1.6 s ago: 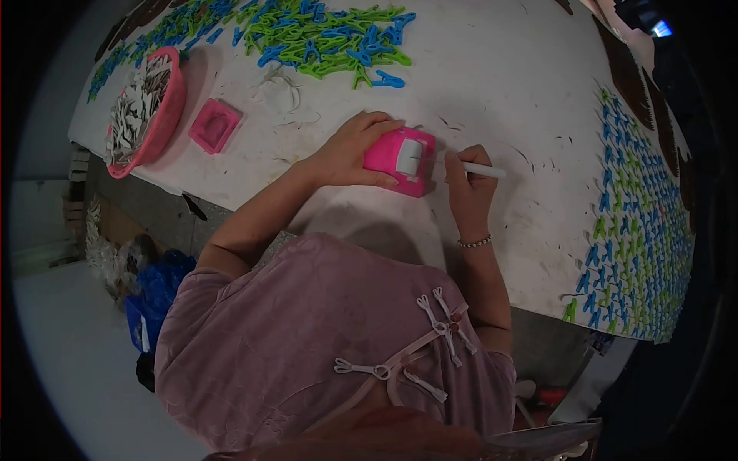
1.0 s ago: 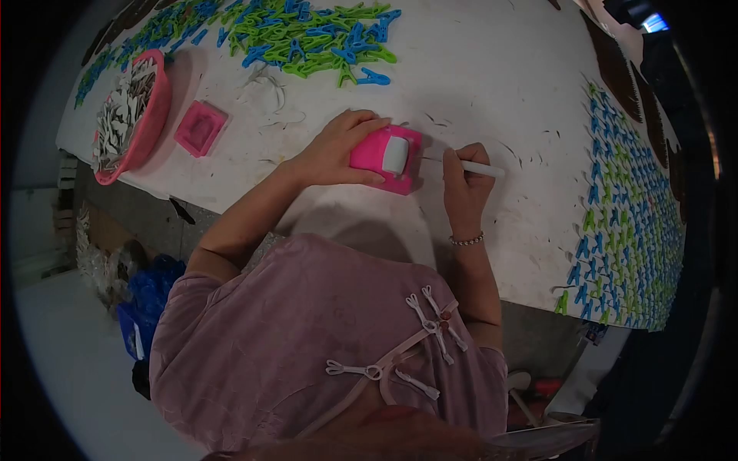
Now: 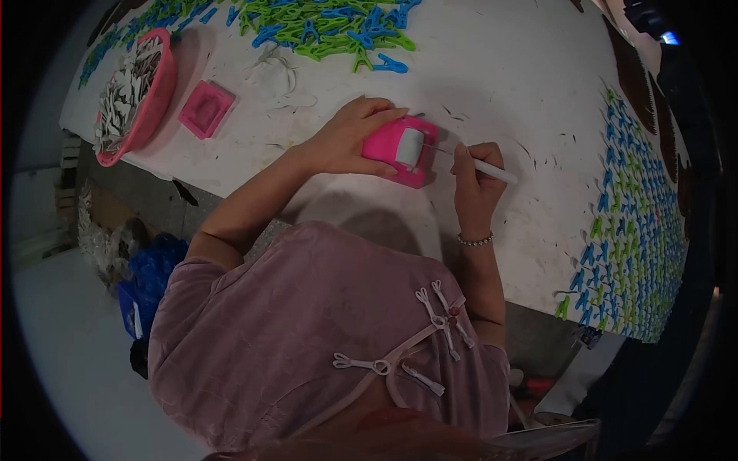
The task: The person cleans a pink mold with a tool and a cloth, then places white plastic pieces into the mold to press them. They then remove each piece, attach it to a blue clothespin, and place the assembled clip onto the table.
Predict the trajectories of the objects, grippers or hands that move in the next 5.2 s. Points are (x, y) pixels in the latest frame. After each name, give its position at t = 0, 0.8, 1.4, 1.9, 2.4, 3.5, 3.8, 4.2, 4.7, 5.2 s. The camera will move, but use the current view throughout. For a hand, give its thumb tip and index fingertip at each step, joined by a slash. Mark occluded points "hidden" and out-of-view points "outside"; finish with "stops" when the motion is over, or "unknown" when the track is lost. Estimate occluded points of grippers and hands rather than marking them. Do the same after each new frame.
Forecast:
white-handled needle tool: (480, 165) (475, 166) (474, 163) (495, 163) (474, 163) (439, 134) (348, 124) (287, 122) (281, 110) hidden
crumpled white cloth: (271, 76) (271, 76) (271, 76) (271, 76) (271, 76) (258, 70) (295, 162) (222, 142) (166, 88) (195, 97)
left hand: (390, 172)/(404, 112) (389, 172)/(405, 112) (388, 173)/(402, 110) (387, 172)/(401, 110) (388, 171)/(399, 110) (264, 66)/(261, 57) (298, 158)/(307, 144) (221, 108)/(237, 116) (178, 93)/(172, 86) (212, 119)/(203, 101)
right hand: (457, 148)/(461, 161) (452, 149)/(457, 159) (447, 149)/(454, 162) (473, 146)/(478, 159) (451, 148)/(458, 161) (420, 123)/(422, 121) (318, 129)/(321, 128) (271, 116)/(262, 103) (285, 106)/(277, 89) (288, 103)/(290, 91)

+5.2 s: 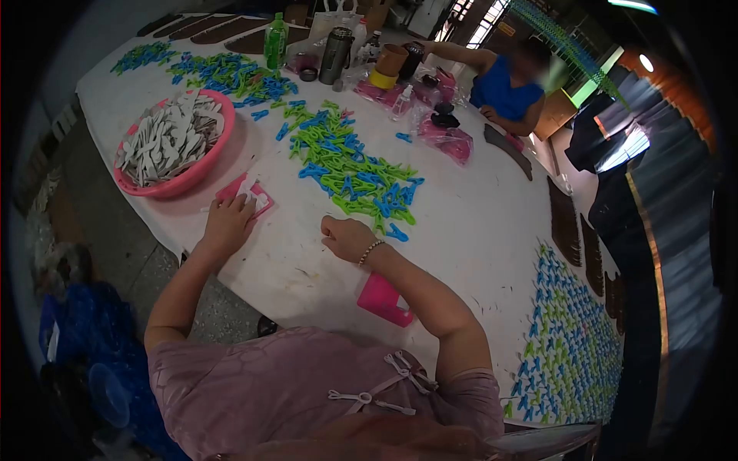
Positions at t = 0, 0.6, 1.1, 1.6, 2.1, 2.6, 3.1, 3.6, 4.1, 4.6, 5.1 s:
crumpled white cloth: (250, 196) (254, 158) (257, 135) stops
square translucent pink lid: (247, 199) (265, 136) (254, 138) stops
flat white plastic strip: hidden (419, 230) (415, 254) (418, 285) (403, 290) (410, 295) (431, 299) (422, 290) (405, 289) (412, 297) (429, 302)
left hand: (252, 223)/(252, 202) (272, 127)/(267, 113) (414, 245)/(421, 242) (418, 275)/(423, 272) (392, 282)/(398, 279) (394, 291)/(398, 287) (408, 297)/(412, 294) (412, 298)/(411, 291) (397, 292)/(408, 281) (397, 294)/(407, 283) (412, 299)/(420, 288)
right hand: (327, 242)/(331, 233) (424, 245)/(424, 241) (429, 279)/(430, 271) (428, 301)/(428, 292) (412, 297)/(412, 292) (422, 309)/(423, 302) (439, 303)/(444, 294) (414, 301)/(429, 278) (406, 299)/(414, 283) (419, 308)/(427, 295) (440, 311)/(446, 295)

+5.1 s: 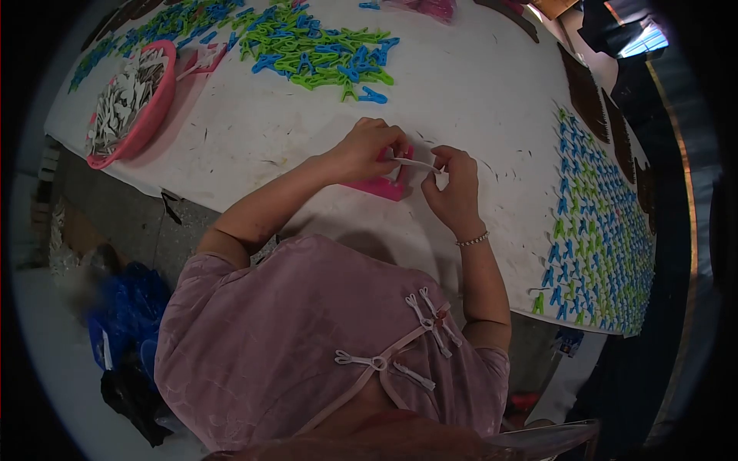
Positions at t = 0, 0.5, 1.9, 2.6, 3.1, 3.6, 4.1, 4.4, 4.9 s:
flat white plastic strip: (417, 165) (390, 113) (379, 120) (519, 108) (540, 98) (543, 92) stops
blue clothespin: (374, 96) (374, 96) (391, 130) (532, 111) (544, 101) stops
left hand: (393, 163)/(400, 149) (380, 123)/(378, 101) (368, 137)/(372, 106) (344, 87)/(339, 83) (343, 85)/(340, 84) (340, 88)/(338, 84) (335, 82)/(331, 89) (328, 80)/(329, 96) (337, 85)/(338, 96)
right hand: (432, 174)/(434, 152) (415, 122)/(409, 99) (403, 148)/(408, 131) (534, 114)/(527, 115) (544, 103)/(541, 100) (550, 97)/(542, 95) (499, 101)/(518, 99) unknown

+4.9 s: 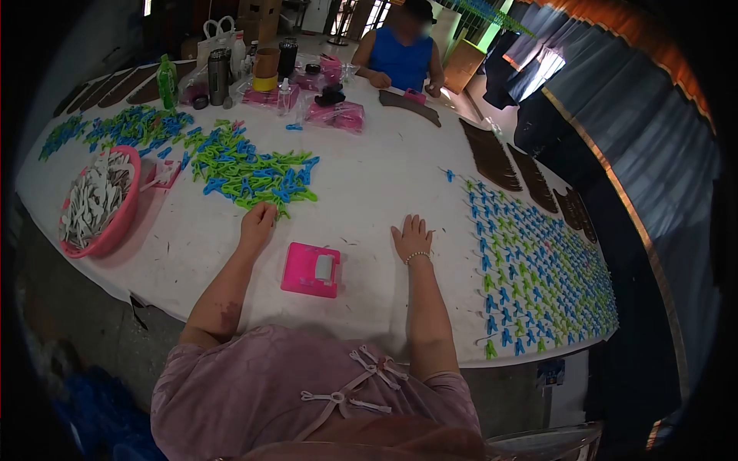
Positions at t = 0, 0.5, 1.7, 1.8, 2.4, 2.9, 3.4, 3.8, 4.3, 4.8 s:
left hand: (273, 206)/(275, 216) (277, 211)/(275, 217) (299, 253)/(298, 231) (308, 282)/(309, 237) (312, 285)/(312, 243) (312, 285)/(313, 244) (313, 285)/(313, 243) (313, 288)/(312, 243) (120, 211)/(91, 190) (121, 206)/(93, 176)
right hand: (394, 229)/(411, 216) (387, 245)/(404, 228) (364, 267)/(378, 247) (350, 282)/(357, 264) (334, 292)/(340, 285) (334, 293)/(340, 285) (334, 292)/(339, 285) (335, 293)/(339, 283) (368, 272)/(364, 266) (364, 270)/(363, 265)

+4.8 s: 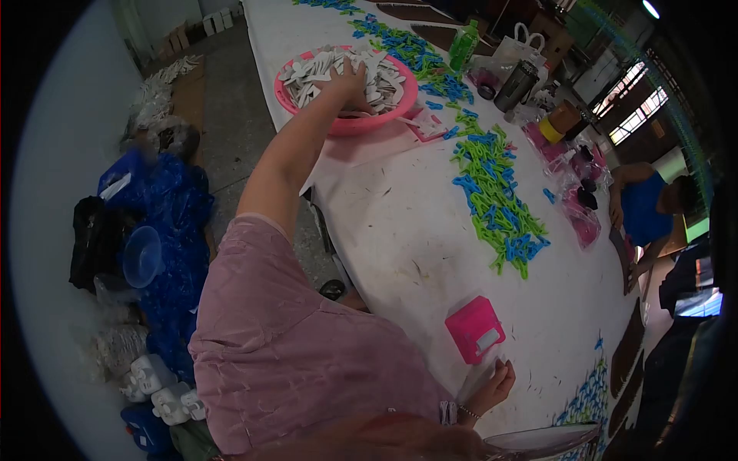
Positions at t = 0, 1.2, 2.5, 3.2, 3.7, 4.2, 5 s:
large bunch of white plastic strips: hidden (334, 68) (468, 231) (450, 232) stops
small bunch of white plastic strips: hidden hidden hidden hidden (342, 98) (411, 96) (479, 236)
left hand: (373, 115)/(362, 63) (348, 85)/(346, 56) (441, 231)/(486, 220) (345, 122)/(337, 101) (349, 99)/(335, 95) (417, 71)/(406, 73) (460, 244)/(461, 231)

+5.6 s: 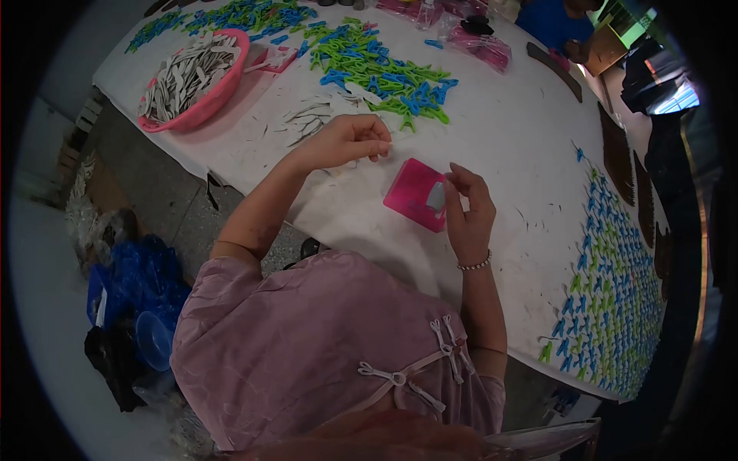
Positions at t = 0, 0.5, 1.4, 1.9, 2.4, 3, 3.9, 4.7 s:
flat white plastic strip: (389, 148) (412, 161) (392, 159) (381, 154) (374, 122) (422, 153) (438, 187) (440, 190)
left hand: (386, 148)/(386, 145) (396, 157)/(393, 165) (390, 145)/(389, 157) (381, 138)/(387, 148) (373, 109)/(378, 113) (418, 131)/(421, 131) (429, 176)/(438, 169) (419, 180)/(422, 173)
right hand: (447, 183)/(453, 167) (452, 152)/(437, 152) (400, 165)/(400, 150) (405, 159)/(403, 150) (443, 165)/(446, 157) (459, 178)/(459, 171) (445, 193)/(446, 187) (450, 202)/(452, 194)

